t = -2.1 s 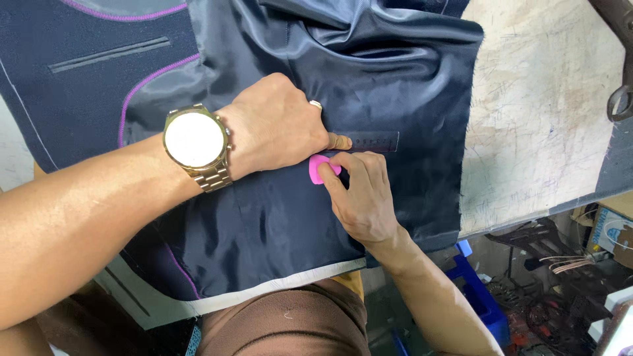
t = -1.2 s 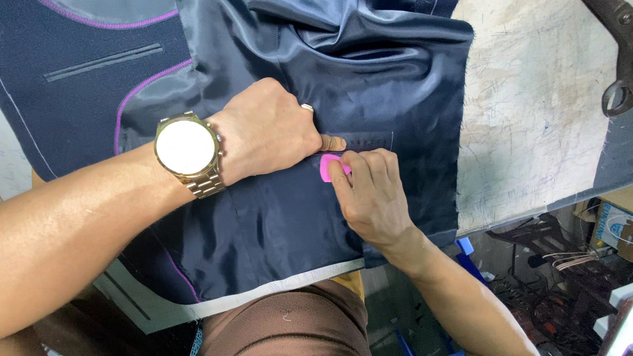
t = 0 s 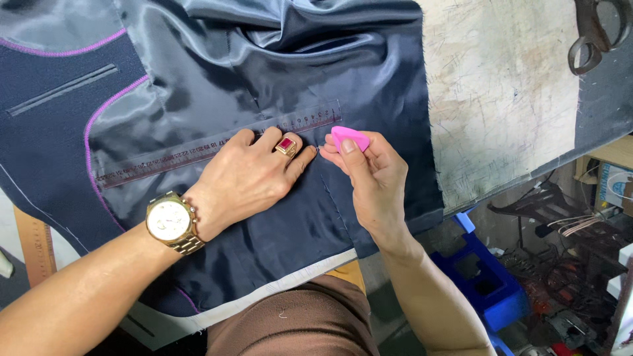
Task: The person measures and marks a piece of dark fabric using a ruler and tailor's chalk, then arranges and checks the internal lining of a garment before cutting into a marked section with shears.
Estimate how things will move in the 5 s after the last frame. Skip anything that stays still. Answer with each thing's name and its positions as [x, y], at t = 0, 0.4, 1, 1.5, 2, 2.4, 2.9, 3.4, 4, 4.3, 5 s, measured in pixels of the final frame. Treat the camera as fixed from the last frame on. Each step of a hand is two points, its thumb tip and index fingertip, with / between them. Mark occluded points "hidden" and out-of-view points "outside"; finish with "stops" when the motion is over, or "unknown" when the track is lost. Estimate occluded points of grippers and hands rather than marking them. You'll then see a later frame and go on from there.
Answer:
pink tailor's chalk: [350, 138] [350, 138] [349, 139] [346, 138] [348, 136] [348, 135] [338, 148] [330, 155] [329, 156] [347, 136] [369, 127]
right hand: [347, 142]/[336, 134] [346, 140]/[337, 133] [345, 143]/[337, 136] [342, 141]/[334, 134] [344, 139]/[336, 131] [344, 138]/[335, 130] [336, 151]/[330, 142] [328, 154]/[327, 163] [328, 156]/[325, 157] [342, 136]/[333, 135] [367, 128]/[360, 121]

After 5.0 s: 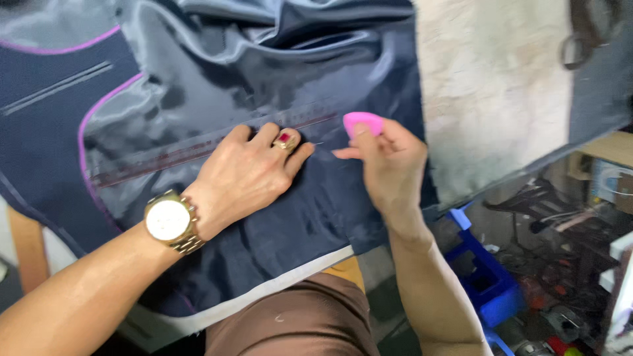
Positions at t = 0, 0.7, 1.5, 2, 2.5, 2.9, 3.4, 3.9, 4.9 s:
pink tailor's chalk: [363, 124] [485, 134] stops
clear plastic ruler: [216, 144] [210, 121] [32, 183] stops
large metal tailor's shears: [586, 20] outside [410, 264] [302, 260] [278, 241] [277, 239] [276, 238] [276, 239] [315, 274]
left hand: [289, 158]/[300, 148] [219, 149]/[211, 141] [138, 213]/[143, 195] [289, 153]/[303, 138] [285, 152]/[301, 137] [287, 152]/[303, 137] [286, 153]/[302, 139] [285, 154]/[303, 139] [289, 158]/[303, 143]
right hand: [361, 125]/[354, 118] [568, 46]/[563, 13] [383, 272]/[377, 260] [272, 295]/[270, 276] [238, 280]/[239, 270] [234, 276]/[237, 267] [233, 275]/[235, 270] [234, 277]/[238, 268] [278, 305]/[278, 295]

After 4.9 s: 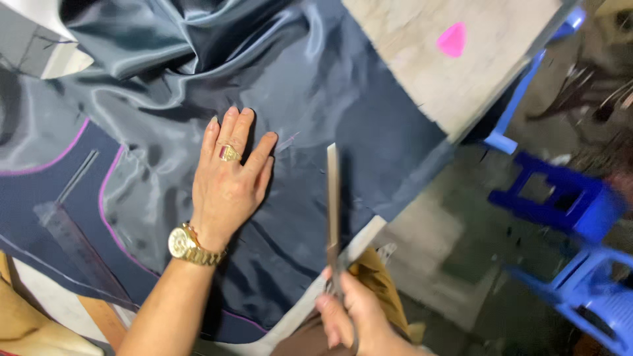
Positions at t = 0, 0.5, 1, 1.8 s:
large metal tailor's shears: [333, 247] [529, 4] outside outside
left hand: [268, 155]/[272, 136] [268, 156]/[268, 140] [279, 158]/[279, 144] [269, 161]/[275, 150]
right hand: [321, 292]/[321, 284] [498, 63]/[516, 39] [412, 197]/[405, 187] unknown

